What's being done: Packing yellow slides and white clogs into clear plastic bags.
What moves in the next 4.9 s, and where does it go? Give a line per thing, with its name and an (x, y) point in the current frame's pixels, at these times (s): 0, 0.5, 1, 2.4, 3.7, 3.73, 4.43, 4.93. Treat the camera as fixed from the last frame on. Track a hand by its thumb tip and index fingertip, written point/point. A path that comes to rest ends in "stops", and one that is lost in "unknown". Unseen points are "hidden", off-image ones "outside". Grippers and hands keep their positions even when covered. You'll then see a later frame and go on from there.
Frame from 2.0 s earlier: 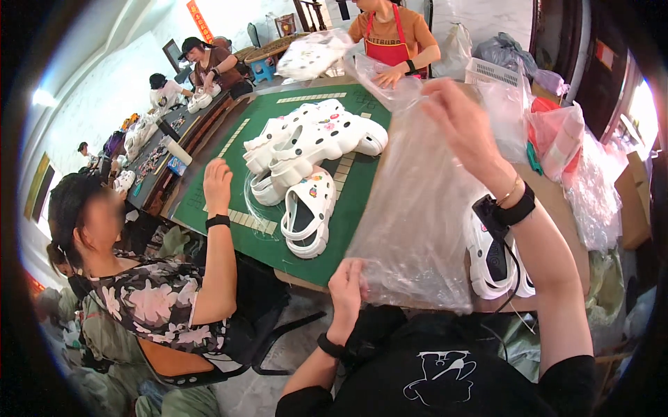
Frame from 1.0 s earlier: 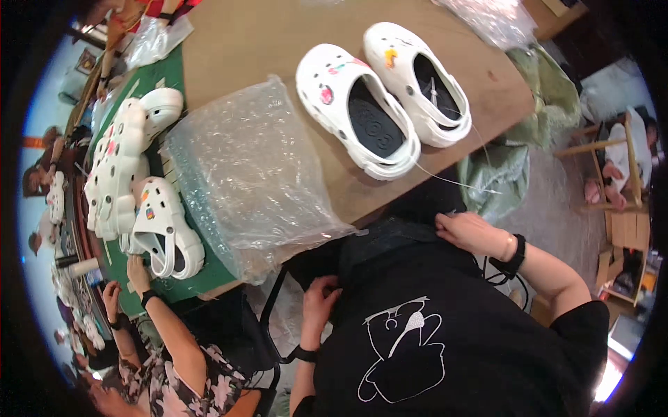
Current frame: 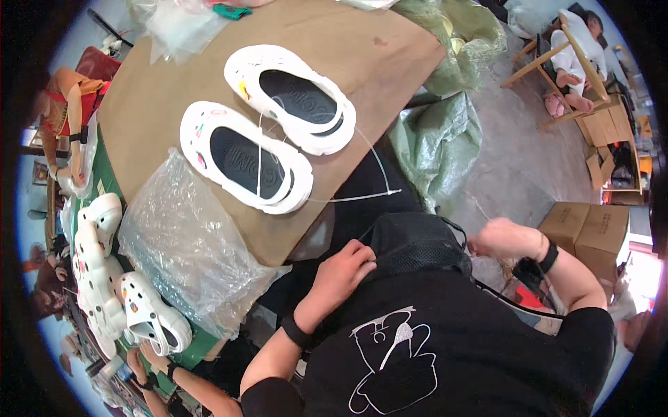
left hand: (372, 266)/(367, 258) (347, 281)/(347, 268) (231, 301)/(213, 287) (215, 279)/(185, 270) (308, 279)/(291, 249) (310, 279)/(292, 249) (305, 271)/(289, 246) (298, 272)/(286, 251)
right hand: (465, 253)/(467, 244) (406, 225)/(381, 219) (365, 107)/(358, 100) (524, 40)/(510, 41) (477, 28)/(470, 36) (486, 45)/(478, 52) (463, 344)/(466, 340) (514, 274)/(516, 279)

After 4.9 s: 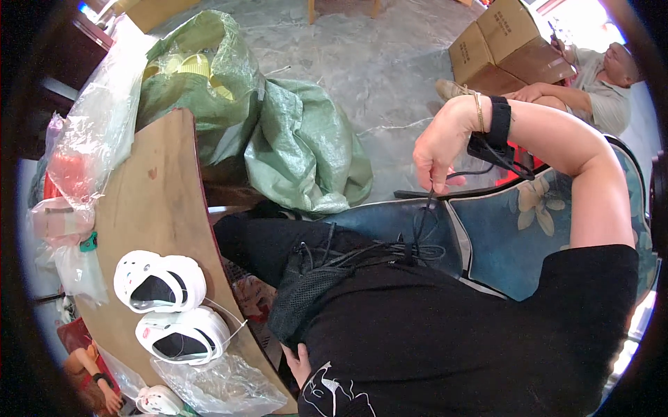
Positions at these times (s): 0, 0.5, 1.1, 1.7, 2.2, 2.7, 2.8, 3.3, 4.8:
clear plastic bag: (221, 385) (221, 385) (221, 385) (221, 385) (198, 377) (201, 408) (202, 412) (179, 400) (196, 347)
pair of white clogs with charms: (170, 308) (170, 308) (170, 308) (154, 307) (280, 415) (228, 400) (223, 403) (189, 405) outside
left hand: (299, 342)/(282, 333) (303, 339)/(294, 326) (313, 336)/(290, 328) (267, 380)/(254, 390) (238, 398)/(237, 396) (243, 413)/(234, 413) (244, 410)/(229, 410) (250, 401)/(236, 411) (277, 382)/(255, 409)
right hand: (441, 197)/(450, 195) (470, 206)/(476, 197) (230, 248)/(232, 242) (153, 273)/(142, 260) (254, 371)/(241, 365) (223, 355)/(206, 347) (220, 358)/(203, 348) (195, 351)/(182, 341) (209, 296)/(196, 308)

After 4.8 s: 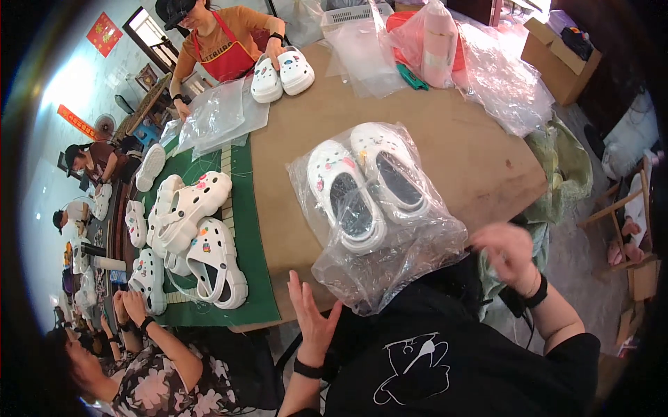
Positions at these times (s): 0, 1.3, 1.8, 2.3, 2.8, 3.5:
clear plastic bag: (374, 214) (371, 207) (363, 206) (373, 197) (389, 195) (527, 312)
pair of white clogs with charms: (371, 186) (371, 186) (383, 194) (401, 198) (444, 203) (542, 304)
green woven sack: (526, 254) (526, 254) (526, 254) (526, 254) (526, 254) (511, 248)
left hand: (338, 299)/(308, 280) (324, 257)/(336, 260) (301, 284)/(282, 256) (332, 260)/(329, 249) (340, 244)/(322, 218) (477, 284)/(480, 272)
right hand: (483, 249)/(478, 240) (449, 207)/(443, 202) (401, 245)/(385, 229) (413, 221)/(423, 195) (459, 218)/(444, 196) (540, 354)/(539, 341)

